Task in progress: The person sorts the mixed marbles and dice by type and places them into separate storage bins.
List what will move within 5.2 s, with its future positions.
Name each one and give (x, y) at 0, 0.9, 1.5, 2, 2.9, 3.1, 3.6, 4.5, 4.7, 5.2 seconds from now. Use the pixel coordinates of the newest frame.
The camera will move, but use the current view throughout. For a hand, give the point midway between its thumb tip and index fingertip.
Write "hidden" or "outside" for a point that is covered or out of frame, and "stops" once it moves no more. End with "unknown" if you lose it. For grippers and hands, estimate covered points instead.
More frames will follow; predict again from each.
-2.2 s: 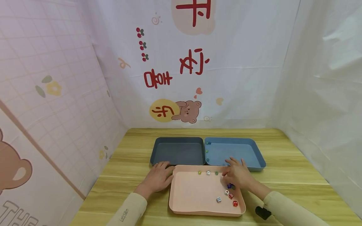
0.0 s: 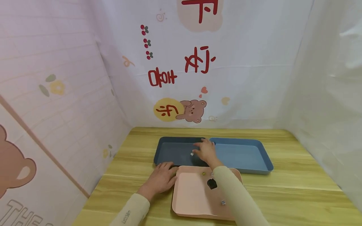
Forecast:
left hand: (178, 173) (178, 174) (178, 173) (179, 171) (198, 168) (201, 168) (207, 169) (204, 171) (205, 174) (205, 177)
right hand: (194, 149) (223, 148) (239, 158) (240, 165) (241, 173) stops

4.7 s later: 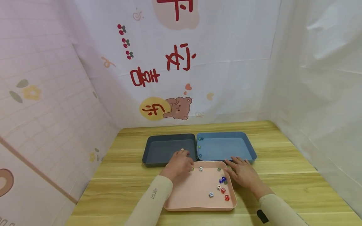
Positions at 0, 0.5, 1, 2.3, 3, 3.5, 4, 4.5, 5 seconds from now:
yellow-green glass marble: (192, 169) (192, 169) (191, 168) (207, 135) (201, 148) stops
left hand: (193, 168) (193, 171) (192, 171) (208, 138) (209, 137) (206, 136) (204, 138) (207, 143) (207, 154)

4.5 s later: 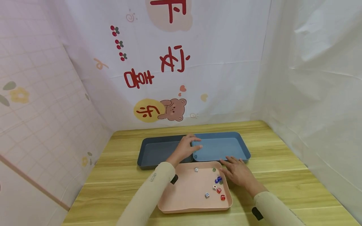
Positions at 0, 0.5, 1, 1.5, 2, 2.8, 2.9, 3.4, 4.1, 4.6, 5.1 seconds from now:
white die with red dot: (214, 187) (214, 187) (214, 187) (214, 187) (214, 187) (215, 186) (215, 186) (212, 180) (207, 166) (195, 150) (182, 138)
left hand: (202, 144) (203, 155) (213, 173) (217, 185) (217, 188) (216, 189) (216, 189) (213, 183) (209, 168) (197, 152) (183, 140)

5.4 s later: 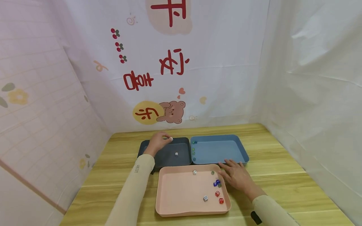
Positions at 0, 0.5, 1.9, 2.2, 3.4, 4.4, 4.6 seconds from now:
white die with red dot: (171, 139) (163, 143) hidden (158, 151) stops
left hand: (172, 141) (163, 145) (177, 139) (186, 141) (215, 174) (217, 186) (216, 186)

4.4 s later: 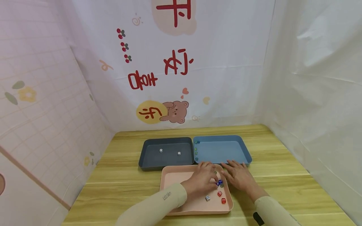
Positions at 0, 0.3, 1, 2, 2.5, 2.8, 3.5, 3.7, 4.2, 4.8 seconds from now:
small blue die: (218, 184) (218, 184) (216, 179) (199, 157) (186, 147) (177, 143) (168, 144) stops
left hand: (219, 186) (219, 187) (216, 181) (200, 159) (186, 149) (177, 145) (169, 144) (168, 143) (174, 141) (191, 145)

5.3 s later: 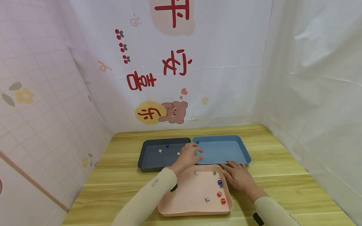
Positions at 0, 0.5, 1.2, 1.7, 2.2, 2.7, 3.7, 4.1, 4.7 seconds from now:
larger blue die: (219, 182) (219, 182) (219, 182) (219, 182) (220, 182) (219, 181) (210, 164) (199, 155) (182, 146)
left hand: (204, 156) (214, 171) (218, 180) (220, 181) (221, 184) (221, 185) (212, 167) (201, 157) (184, 148)

